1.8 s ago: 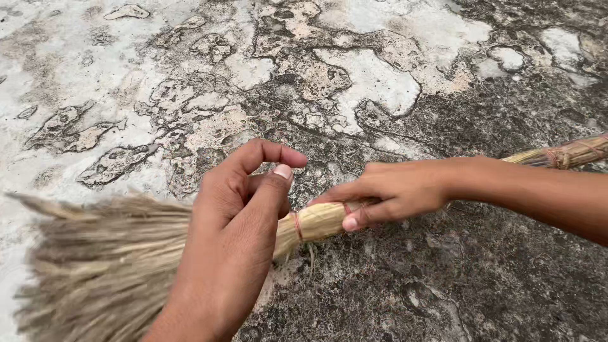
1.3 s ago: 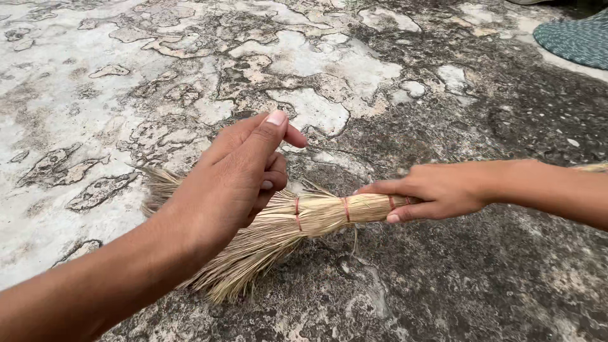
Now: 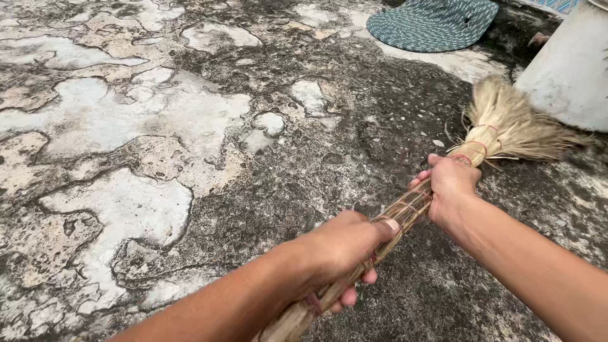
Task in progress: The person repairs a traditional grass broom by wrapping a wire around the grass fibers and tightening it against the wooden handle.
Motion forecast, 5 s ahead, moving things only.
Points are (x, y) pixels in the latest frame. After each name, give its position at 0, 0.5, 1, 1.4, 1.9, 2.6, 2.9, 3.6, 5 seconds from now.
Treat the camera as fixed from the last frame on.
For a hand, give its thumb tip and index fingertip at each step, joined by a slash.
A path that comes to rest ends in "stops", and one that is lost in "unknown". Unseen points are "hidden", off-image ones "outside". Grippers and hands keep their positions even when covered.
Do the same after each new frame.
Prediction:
grass broom with red bindings: (458, 163) (222, 159) (533, 228) (326, 137) (268, 185) (158, 205) (62, 217) (381, 112) (201, 201)
left hand: (387, 223)/(373, 247) (307, 288)/(303, 289) (410, 261)/(371, 270) (383, 264)/(380, 275) (261, 312)/(274, 324) (145, 265)/(161, 274) (117, 248)/(110, 234) (297, 190)/(284, 185) (236, 269)/(229, 241)
right hand: (433, 160)/(451, 164) (205, 195)/(219, 154) (465, 219)/(514, 230) (317, 180)/(325, 145) (317, 245)/(304, 187) (220, 282)/(202, 209) (119, 309)/(106, 218) (333, 163)/(366, 146) (194, 211)/(206, 211)

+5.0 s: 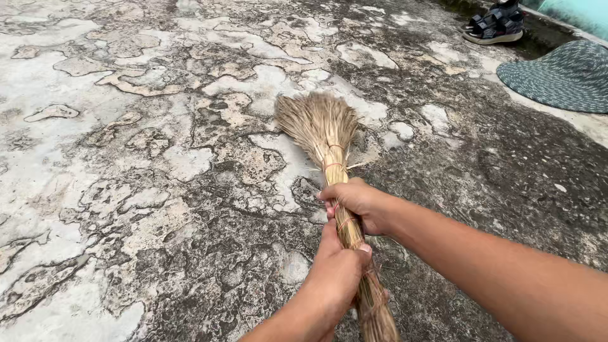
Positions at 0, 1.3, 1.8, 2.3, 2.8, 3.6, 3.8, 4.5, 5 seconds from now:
grass broom with red bindings: (337, 185) (179, 327) (171, 175) (371, 149) (495, 213) (347, 270) (330, 323) (238, 303) (256, 253)
left hand: (367, 250)/(355, 226) outside outside (125, 238)/(132, 201) (256, 195)/(267, 163) (339, 242)/(281, 277) (329, 293)/(271, 304) (236, 278)/(188, 297) (240, 240)/(210, 284)
right hand: (322, 192)/(329, 195) outside/(130, 337) (142, 199)/(142, 161) (367, 164)/(346, 140) (479, 229)/(443, 205) (371, 247)/(355, 252) (354, 303)/(332, 303) (260, 281)/(250, 288) (265, 233)/(262, 238)

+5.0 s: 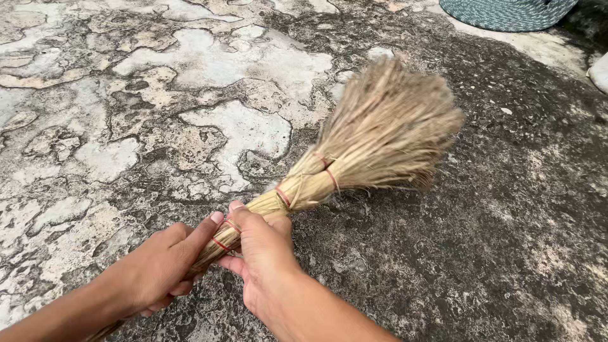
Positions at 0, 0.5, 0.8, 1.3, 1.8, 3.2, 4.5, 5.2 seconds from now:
grass broom with red bindings: (233, 229) (235, 203) (283, 243) (321, 130) (520, 186) (196, 263) (262, 68) (271, 113)
left hand: (213, 219)/(191, 268) (201, 223)/(206, 278) (263, 221)/(227, 265) (315, 193)/(316, 206) (172, 189)/(193, 187) (116, 240)/(127, 204) (273, 87)/(281, 123) (277, 141)/(272, 156)
right hand: (237, 206)/(236, 213) (213, 200)/(217, 212) (295, 216)/(286, 229) (310, 142)/(310, 143) (501, 209)/(475, 184) (210, 282)/(177, 273) (240, 74)/(256, 82) (256, 123)/(264, 122)

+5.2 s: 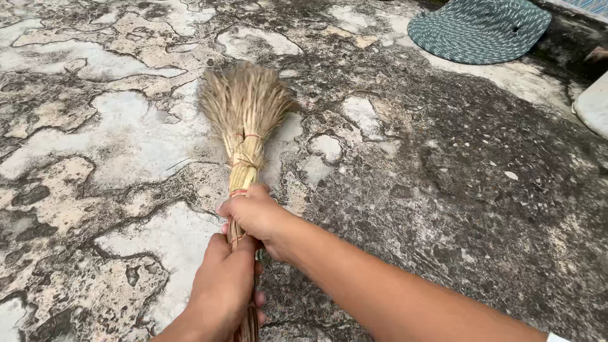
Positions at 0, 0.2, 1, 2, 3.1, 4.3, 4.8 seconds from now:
grass broom with red bindings: (241, 194) (257, 180) (312, 135) (159, 164) (240, 228) outside outside
left hand: (252, 236)/(247, 250) (271, 221)/(263, 230) (338, 167)/(320, 167) (206, 180)/(191, 188) outside unknown
right hand: (223, 210)/(234, 201) (239, 191)/(249, 192) (295, 144)/(303, 144) (148, 179)/(157, 177) (219, 264)/(212, 233) outside outside

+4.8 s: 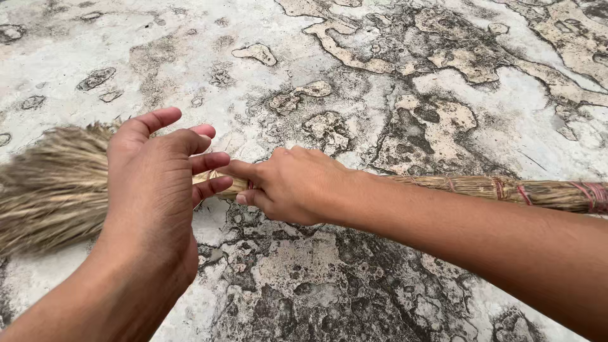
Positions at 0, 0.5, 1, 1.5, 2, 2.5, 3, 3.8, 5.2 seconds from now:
grass broom with red bindings: (252, 186) (501, 255) outside outside (359, 239) (468, 189) (534, 153) (492, 181) (478, 209)
left hand: (200, 137)/(176, 112) (249, 155)/(224, 140) (345, 132)/(327, 106) (377, 129)/(350, 109) (395, 130)/(371, 114) (399, 131)/(377, 115) (491, 207)/(473, 211) (443, 204)/(449, 242) (414, 211)/(414, 223)
right hand: (236, 200)/(228, 175) (507, 274)/(454, 245) outside/(598, 163) outside (371, 266)/(345, 257) (479, 211)/(442, 170) (530, 165)/(531, 131) (449, 202)/(469, 196) (409, 206)/(436, 204)

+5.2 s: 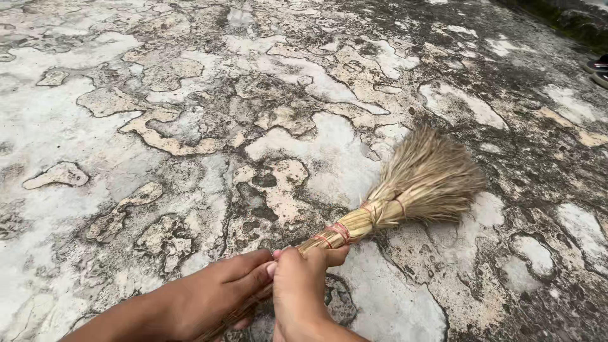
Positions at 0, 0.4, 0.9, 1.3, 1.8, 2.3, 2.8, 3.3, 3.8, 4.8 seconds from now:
grass broom with red bindings: (336, 235) (233, 188) (225, 295) (143, 184) (96, 222) (274, 180) (329, 122) (232, 271) (320, 191) (367, 189)
left hand: (278, 263)/(290, 267) (254, 246)/(257, 245) outside outside outside (32, 320)/(42, 301) (48, 254)/(49, 230) (202, 170)/(193, 153) (223, 153)/(209, 140) (320, 205)/(308, 261)
right hand: (282, 252)/(309, 236) (229, 216)/(229, 215) (234, 309)/(224, 284) (144, 196)/(166, 180) (103, 236)/(65, 222) (286, 196)/(266, 176) (334, 132)/(320, 112) (245, 268)/(208, 288) (332, 212)/(307, 184) (357, 195)/(349, 207)

